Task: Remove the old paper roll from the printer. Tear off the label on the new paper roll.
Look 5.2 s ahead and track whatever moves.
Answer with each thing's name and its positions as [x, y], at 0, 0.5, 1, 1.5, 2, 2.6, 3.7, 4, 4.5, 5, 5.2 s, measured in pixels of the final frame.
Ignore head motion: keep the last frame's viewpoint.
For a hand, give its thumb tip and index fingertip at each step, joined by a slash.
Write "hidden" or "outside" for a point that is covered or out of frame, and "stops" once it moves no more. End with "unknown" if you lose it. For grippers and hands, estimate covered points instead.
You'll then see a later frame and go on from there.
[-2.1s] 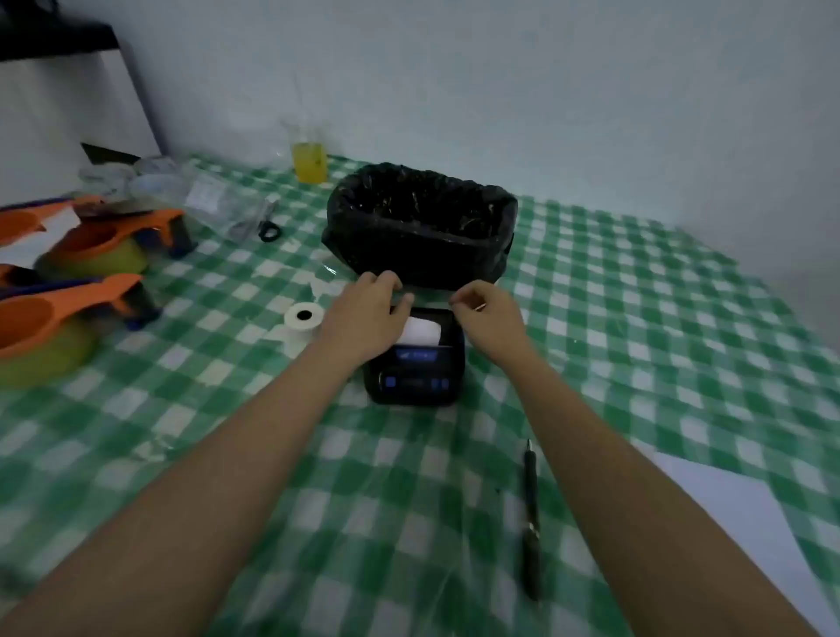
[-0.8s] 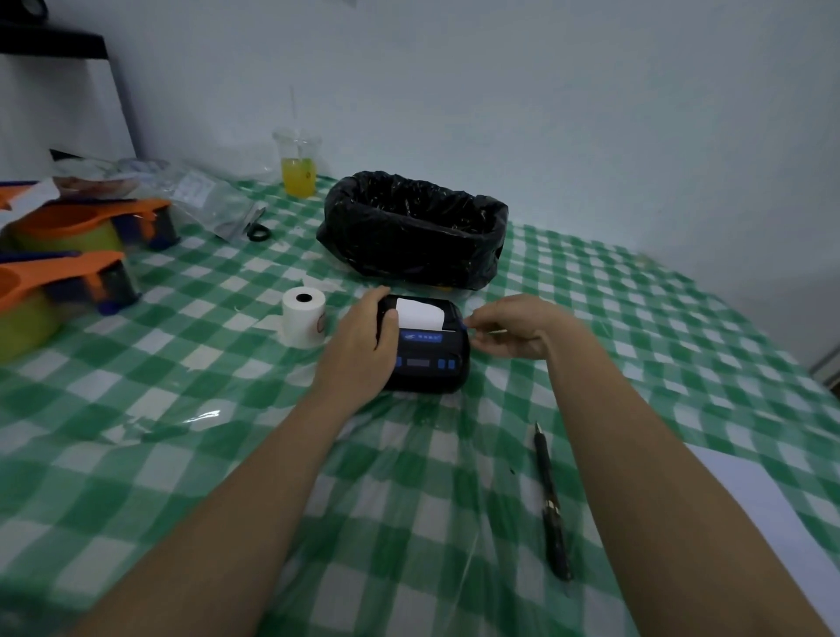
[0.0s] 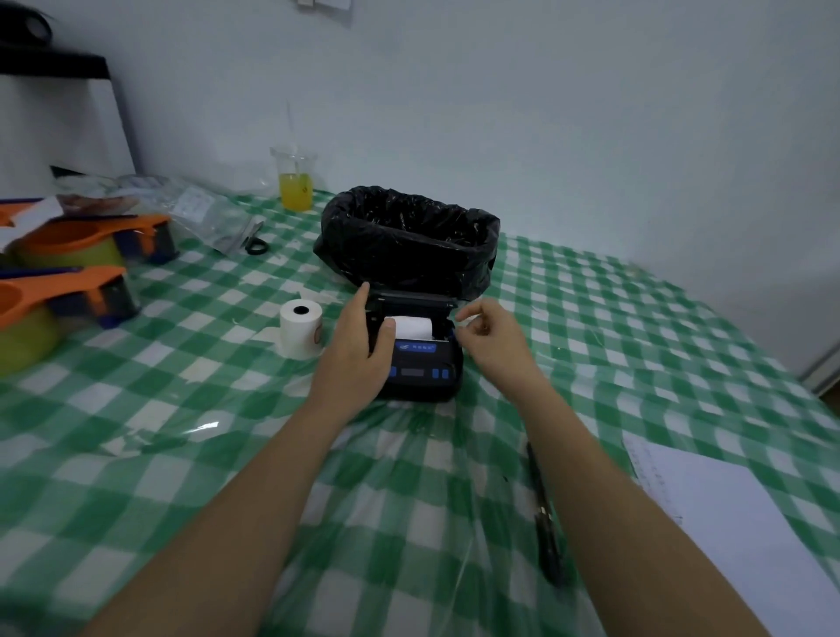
small used paper roll: [412, 328] [412, 328] [408, 328] [432, 164] [439, 204] [445, 240] stops
full white paper roll: [301, 328] [301, 328] [301, 328] [301, 328] [318, 319] [344, 305] [428, 306] [425, 307] [420, 313] stops
red-bordered sticker label: [318, 335] hidden hidden hidden hidden [355, 311] [414, 311] [411, 312] [403, 317] stops
left hand: [390, 317]/[365, 278] [380, 321]/[363, 285] [376, 317]/[370, 290] [353, 234]/[355, 213] [340, 287]/[320, 262] [355, 307]/[350, 268] [401, 302]/[406, 287] [399, 299]/[402, 293] [389, 296]/[393, 299] [396, 302]/[410, 286] [391, 300]/[401, 299]
right hand: [458, 328]/[459, 323] [432, 287]/[427, 285] [416, 320]/[416, 326] [453, 156]/[443, 156] [387, 234]/[375, 231] [399, 292]/[385, 282] [424, 317]/[434, 281] [420, 319]/[431, 285] [418, 332]/[423, 287] stops

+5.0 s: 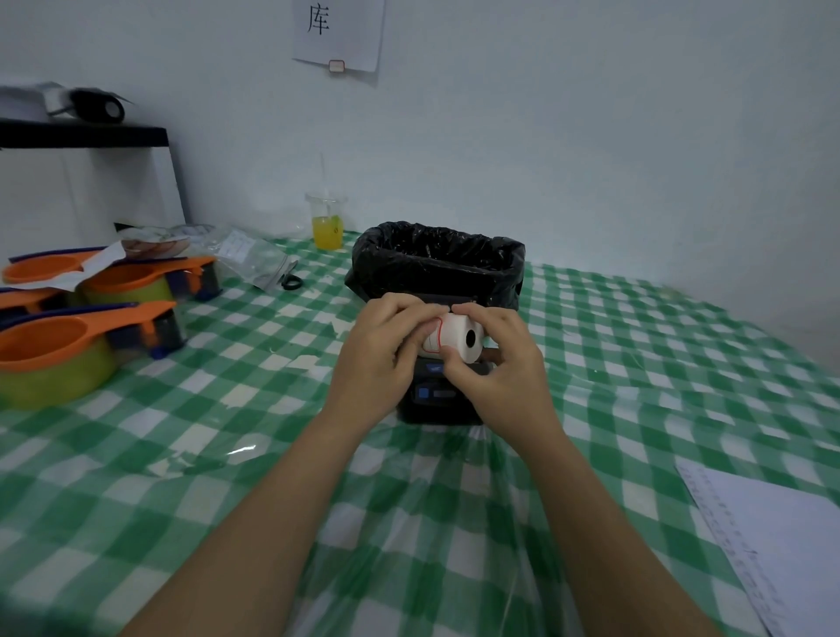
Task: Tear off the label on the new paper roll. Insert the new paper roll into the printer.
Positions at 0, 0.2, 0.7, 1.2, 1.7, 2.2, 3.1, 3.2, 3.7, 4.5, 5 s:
full white paper roll: [454, 336] [454, 336] [455, 334] [470, 327] [496, 297] [520, 226] [502, 227] [498, 230] [489, 286] [449, 336] [443, 352]
red-bordered sticker label: [434, 335] [434, 335] [439, 327] [446, 320] [436, 256] [465, 244] hidden hidden hidden hidden hidden
left hand: [426, 322]/[440, 306] [421, 319]/[431, 319] [421, 315]/[426, 317] [414, 319]/[422, 322] [426, 246]/[427, 229] [463, 230]/[466, 238] [519, 242]/[485, 188] [514, 249]/[490, 188] [491, 306]/[489, 243] [412, 312]/[419, 293] [403, 319]/[409, 298]
right hand: [445, 351]/[451, 307] [445, 347]/[453, 305] [455, 328]/[464, 307] [481, 317]/[491, 300] [507, 288]/[519, 280] [530, 214]/[540, 216] [534, 246]/[518, 224] [538, 262]/[521, 227] [491, 319]/[502, 262] [446, 343]/[451, 312] [453, 344]/[445, 341]

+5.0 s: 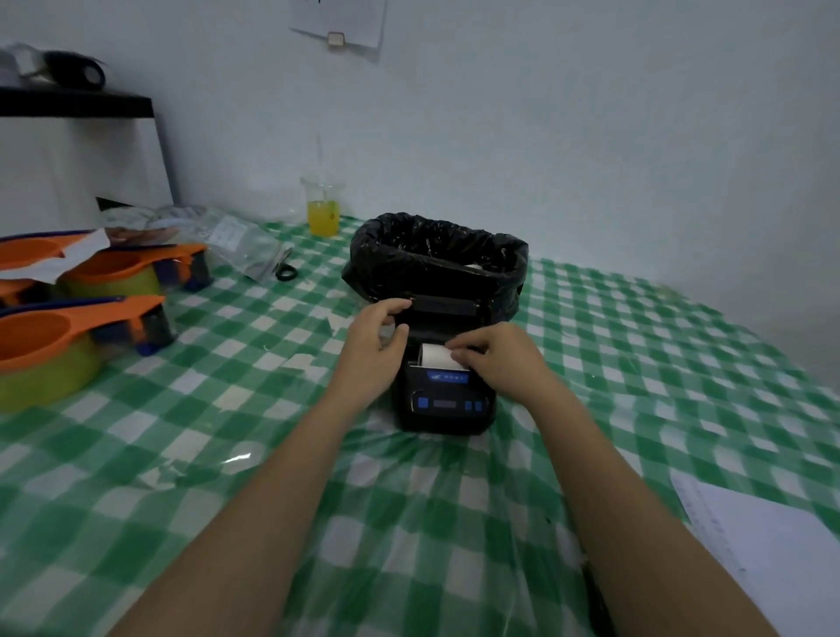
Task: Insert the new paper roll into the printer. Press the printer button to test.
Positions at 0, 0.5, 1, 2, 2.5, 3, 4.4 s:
left hand: [404, 322]/[410, 301] [412, 318]/[410, 281] [398, 320]/[415, 290] [396, 349]/[424, 321] [396, 354]/[426, 314] [392, 347]/[425, 305] [424, 401]/[389, 338]
right hand: [454, 349]/[445, 345] [448, 356]/[446, 361] [453, 338]/[450, 342] [453, 329]/[450, 335] [484, 318]/[476, 326] [467, 351]/[486, 348] [500, 360]/[492, 359]

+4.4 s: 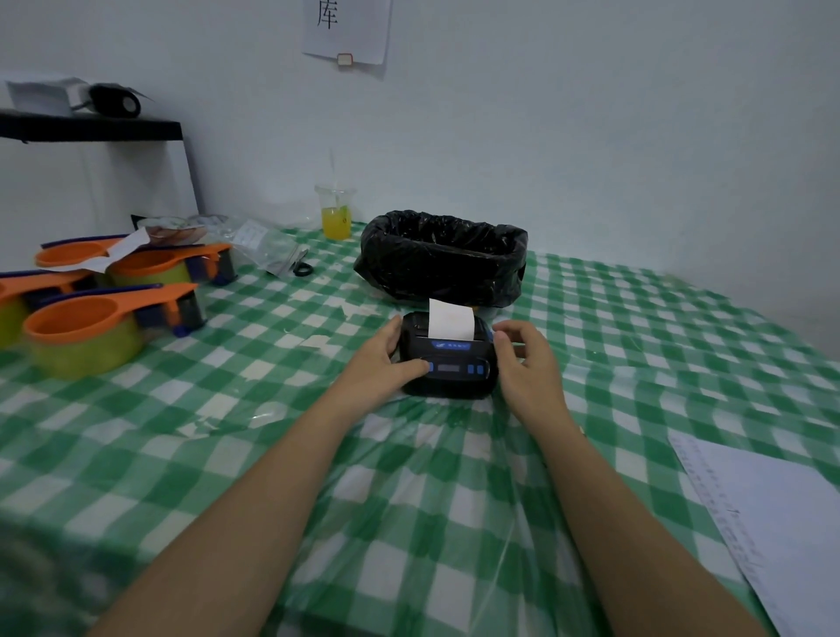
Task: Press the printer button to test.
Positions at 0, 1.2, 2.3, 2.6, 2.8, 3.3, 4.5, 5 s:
right hand: [499, 328]/[492, 327] [501, 331]/[493, 329] [502, 332]/[493, 330] [502, 332]/[492, 332] [502, 332]/[493, 331] [502, 333]/[493, 332] [503, 346]/[488, 333] [485, 362]/[481, 334]

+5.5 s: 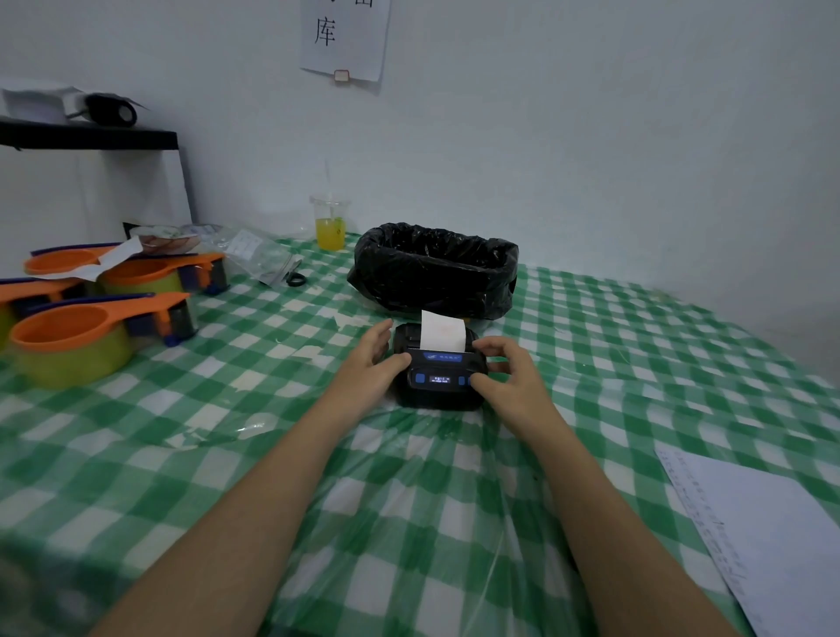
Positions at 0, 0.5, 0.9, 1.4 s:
right hand: [471, 373]/[471, 343] [493, 347]/[483, 337] stops

